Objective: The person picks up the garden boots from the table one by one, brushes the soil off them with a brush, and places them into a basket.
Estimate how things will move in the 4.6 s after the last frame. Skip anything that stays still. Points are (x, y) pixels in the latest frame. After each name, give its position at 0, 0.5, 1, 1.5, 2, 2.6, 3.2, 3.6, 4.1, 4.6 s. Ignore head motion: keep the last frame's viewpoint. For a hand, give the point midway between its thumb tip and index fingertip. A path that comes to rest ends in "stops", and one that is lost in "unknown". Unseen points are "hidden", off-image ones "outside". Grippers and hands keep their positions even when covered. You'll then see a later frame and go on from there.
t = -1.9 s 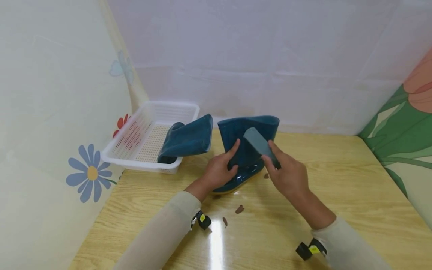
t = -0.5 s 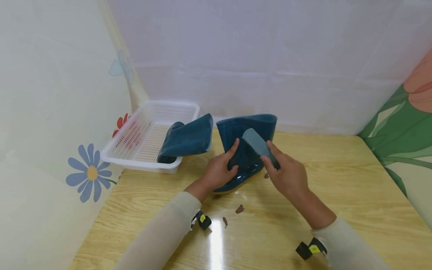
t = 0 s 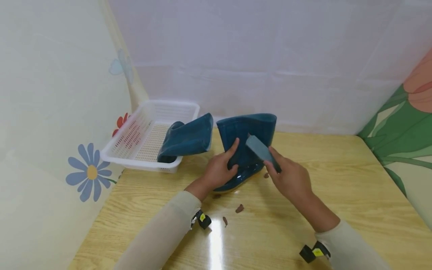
dark teal rubber boot: (244, 151) (247, 153) (246, 152) (244, 151) (245, 152) (244, 150) (244, 149) (245, 150) (251, 155) (261, 172)
light blue brush: (263, 152) (261, 147) (262, 154) (261, 152) (263, 149) (260, 167) (265, 168) (267, 166) (273, 179) (295, 184)
left hand: (231, 152) (233, 153) (232, 153) (231, 153) (231, 152) (231, 151) (230, 150) (231, 151) (235, 157) (237, 178)
right hand: (261, 156) (259, 151) (260, 157) (259, 155) (261, 154) (259, 169) (262, 171) (264, 169) (269, 180) (286, 184)

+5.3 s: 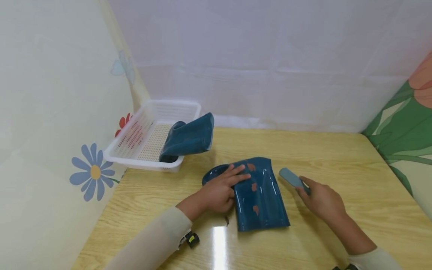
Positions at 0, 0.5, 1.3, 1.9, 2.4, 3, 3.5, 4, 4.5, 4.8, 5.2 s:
dark teal rubber boot: (255, 190) (254, 191) (252, 192) (242, 188) (240, 181) (239, 177) (242, 176) (238, 172) (237, 172) stops
left hand: (223, 198) (223, 193) (226, 185) (223, 170) (221, 165) (239, 201) (236, 200) (217, 184) (211, 181) (209, 176) (204, 170)

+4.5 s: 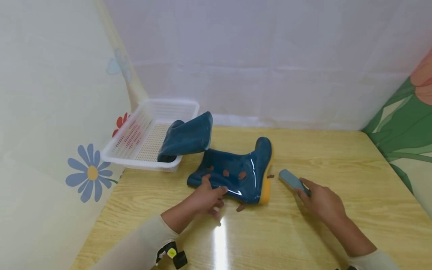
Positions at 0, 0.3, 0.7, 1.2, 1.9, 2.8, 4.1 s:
dark teal rubber boot: (236, 172) (235, 171) (233, 170) (240, 171) (252, 162) (249, 154) (247, 154)
light blue brush: (294, 182) (294, 183) (296, 183) (296, 182) (307, 173) (302, 171) (261, 180)
left hand: (210, 181) (208, 176) (202, 170) (213, 164) (237, 160) (227, 160) (224, 158)
right hand: (292, 184) (292, 185) (294, 186) (294, 183) (305, 176) (299, 173) (259, 184)

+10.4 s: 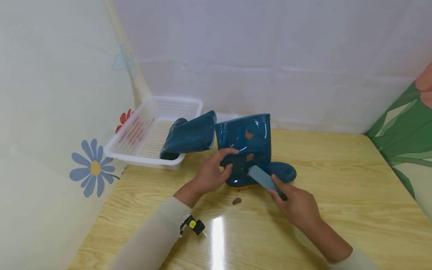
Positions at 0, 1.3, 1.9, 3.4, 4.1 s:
light blue brush: (266, 181) (259, 187) (259, 186) (266, 170) (268, 171)
right hand: (263, 184) (258, 190) (258, 188) (263, 173) (266, 175)

